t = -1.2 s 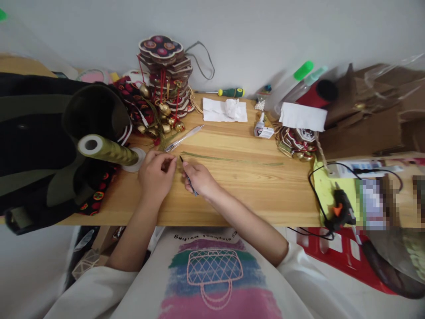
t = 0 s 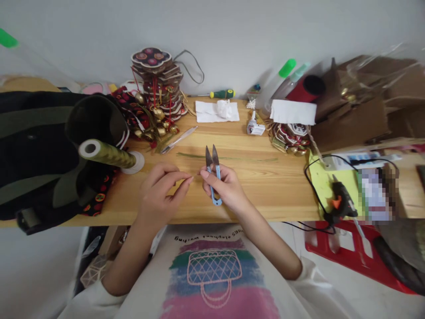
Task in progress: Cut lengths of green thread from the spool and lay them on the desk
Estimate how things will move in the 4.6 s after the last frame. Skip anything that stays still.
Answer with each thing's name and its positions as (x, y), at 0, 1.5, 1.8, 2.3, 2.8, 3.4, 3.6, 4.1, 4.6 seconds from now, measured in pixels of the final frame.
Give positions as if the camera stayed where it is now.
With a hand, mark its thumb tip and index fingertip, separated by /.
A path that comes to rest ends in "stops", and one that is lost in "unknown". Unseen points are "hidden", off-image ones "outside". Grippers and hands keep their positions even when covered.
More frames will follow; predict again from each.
blue-handled thread snips: (214, 175) (274, 175) (291, 177) (318, 184) (326, 190) (339, 194) (341, 196) (338, 195) (337, 195)
spool of green thread: (112, 155) (141, 164) (152, 173) (144, 176) (141, 173) (131, 167) (124, 165) (111, 158) (113, 157)
left hand: (188, 178)/(190, 177) (162, 183)/(165, 177) (163, 190)/(166, 180) (171, 190)/(153, 167) (179, 189)/(151, 161) (173, 182)/(145, 155) (168, 179)/(138, 152) (158, 174)/(133, 147) (157, 175)/(152, 166)
right hand: (201, 171)/(201, 176) (264, 168)/(265, 177) (279, 171)/(281, 178) (302, 181)/(304, 187) (311, 186)/(314, 190) (322, 190)/(324, 195) (324, 191)/(327, 196) (322, 190)/(325, 194) (320, 190)/(324, 194)

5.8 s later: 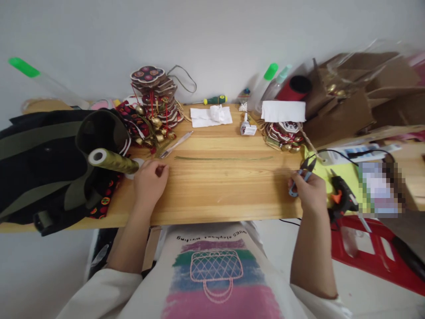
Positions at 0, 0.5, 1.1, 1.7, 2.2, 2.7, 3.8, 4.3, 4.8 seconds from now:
blue-handled thread snips: (303, 175) (289, 168) (284, 163) (285, 162) (285, 162) (287, 163) (289, 164) (289, 164) (284, 168)
right hand: (290, 173)/(292, 179) (279, 168)/(280, 175) (276, 161)/(275, 168) (276, 162)/(277, 166) (276, 161)/(276, 166) (278, 160)/(275, 169) (280, 161)/(275, 170) (280, 160)/(276, 169) (289, 154)/(277, 164)

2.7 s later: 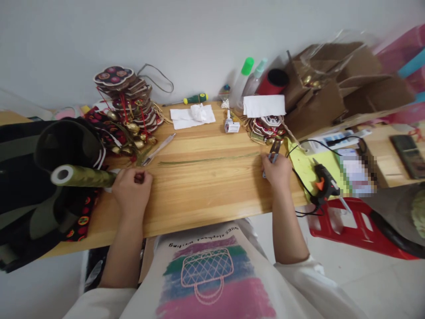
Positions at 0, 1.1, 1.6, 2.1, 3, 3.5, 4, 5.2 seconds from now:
blue-handled thread snips: (273, 157) (275, 158) (275, 158) (270, 163) (167, 183) (168, 183) (166, 184) hidden
right hand: (264, 155)/(262, 163) (266, 156)/(262, 164) (265, 155)/(262, 164) (273, 149)/(263, 159) (160, 171)/(160, 181) stops

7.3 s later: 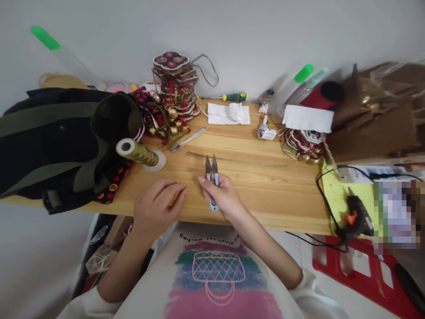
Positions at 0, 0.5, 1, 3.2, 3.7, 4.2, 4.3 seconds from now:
blue-handled thread snips: (212, 181) (215, 189) (245, 209) outside outside (409, 241) (405, 236)
spool of green thread: (141, 154) (142, 154) (145, 152) (138, 155) (140, 158) (130, 156) (130, 156)
left hand: (180, 189)/(184, 189) (137, 156)/(138, 140) (141, 157)/(134, 143) (131, 153)/(131, 149) (139, 162)/(143, 158) (179, 198)/(177, 201) (170, 195)/(168, 198)
right hand: (197, 176)/(205, 187) (198, 187)/(204, 194) (229, 215)/(230, 216) outside outside (385, 222)/(397, 225) (382, 220)/(394, 224)

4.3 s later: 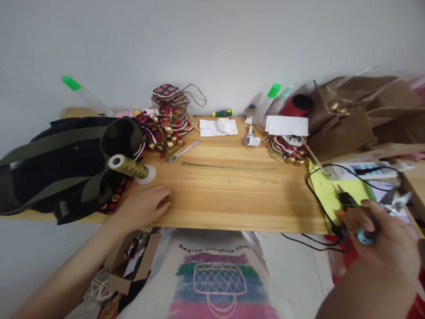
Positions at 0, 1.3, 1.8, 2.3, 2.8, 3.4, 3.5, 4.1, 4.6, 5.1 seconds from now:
blue-handled thread snips: (380, 220) hidden (261, 204) (254, 201) (211, 190) (220, 191) (223, 192) (229, 191) (229, 190) (249, 189)
left hand: (167, 202)/(165, 205) (154, 186)/(155, 189) (173, 195)/(173, 196) (178, 191)/(175, 196) (182, 199)/(181, 202) (213, 199)/(207, 205) (214, 196)/(206, 204) (201, 178)/(187, 193) (201, 178)/(186, 191) (205, 190)/(199, 196)

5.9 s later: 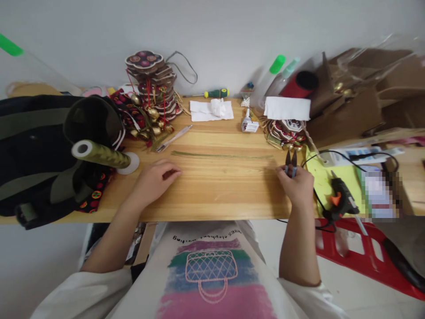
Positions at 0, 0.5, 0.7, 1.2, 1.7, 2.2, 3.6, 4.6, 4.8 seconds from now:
left hand: (180, 172)/(179, 175) (166, 159)/(166, 161) (164, 159)/(165, 161) (165, 159)/(164, 161) (165, 159)/(164, 162) (164, 159)/(163, 160) (173, 165)/(174, 165) (172, 160)/(172, 162) (171, 160)/(171, 162)

